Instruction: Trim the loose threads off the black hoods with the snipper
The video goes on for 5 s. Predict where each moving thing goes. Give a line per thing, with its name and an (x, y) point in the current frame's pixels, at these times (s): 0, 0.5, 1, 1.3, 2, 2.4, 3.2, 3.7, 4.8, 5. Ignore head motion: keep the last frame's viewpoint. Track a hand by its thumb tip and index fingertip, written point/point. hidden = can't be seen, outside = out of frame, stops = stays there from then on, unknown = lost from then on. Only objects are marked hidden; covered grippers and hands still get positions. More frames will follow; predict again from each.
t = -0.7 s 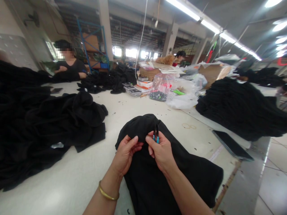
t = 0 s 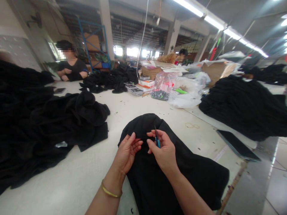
blue-handled thread snipper: (157, 139) (180, 131) (240, 144) hidden outside outside outside outside outside outside
black hood with logo: (170, 167) (166, 164) (162, 153) (147, 156) (157, 175) stops
left hand: (135, 134)/(134, 136) (132, 131)/(133, 133) (124, 140)/(110, 122) unknown
right hand: (149, 139)/(152, 132) (175, 130)/(174, 129) (219, 136)/(215, 125) unknown

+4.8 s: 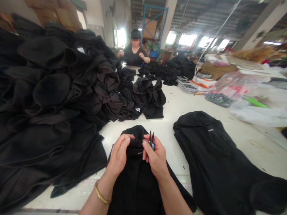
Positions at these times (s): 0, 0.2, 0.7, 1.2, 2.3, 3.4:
blue-handled thread snipper: (152, 142) (152, 141) (152, 142) (146, 145) (150, 144) (160, 141)
black hood with logo: (139, 173) (138, 174) (138, 173) (136, 173) (138, 171) (143, 162)
left hand: (129, 137)/(133, 144) (129, 137)/(129, 146) (130, 143)/(132, 146) (129, 143)/(123, 152) (130, 147)/(132, 155) (144, 148)/(144, 150)
right hand: (144, 141)/(145, 137) (144, 141)/(145, 138) (142, 143)/(145, 137) (138, 144)/(137, 142) (141, 142)/(143, 140) (152, 137)/(152, 136)

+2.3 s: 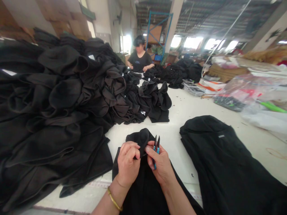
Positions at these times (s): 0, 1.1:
blue-handled thread snipper: (156, 149) (167, 146)
black hood with logo: (144, 176) (150, 167)
left hand: (136, 150)/(138, 159) (151, 153)/(151, 155)
right hand: (147, 147)/(149, 144) (158, 141)/(159, 141)

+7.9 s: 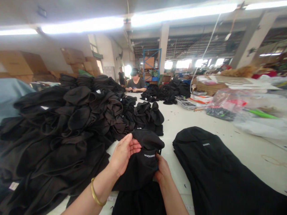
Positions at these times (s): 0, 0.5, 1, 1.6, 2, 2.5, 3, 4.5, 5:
blue-handled thread snipper: (159, 157) (160, 155) (141, 164) (142, 164) (143, 164) (142, 163) (146, 158) (164, 155) (164, 155)
black hood with logo: (140, 160) (141, 160) (129, 173) (127, 169) (128, 170) (126, 170) (134, 167) stops
left hand: (132, 135)/(134, 138) (140, 139)/(138, 139) (138, 142)/(136, 141) (129, 146)/(126, 144) (130, 150)/(128, 149) (124, 148)/(120, 148) (137, 149)/(134, 149) (132, 149)/(129, 153) (131, 152)/(128, 152)

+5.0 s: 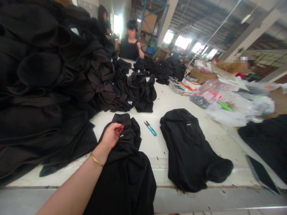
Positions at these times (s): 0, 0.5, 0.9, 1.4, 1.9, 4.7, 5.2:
black hood with logo: (125, 139) (118, 140) (111, 141) (122, 131) (137, 132) (180, 77) (180, 77)
left hand: (121, 125)/(118, 125) (121, 123)/(118, 123) (123, 126)/(124, 125) (144, 102)/(143, 103) (158, 102)/(156, 102) unknown

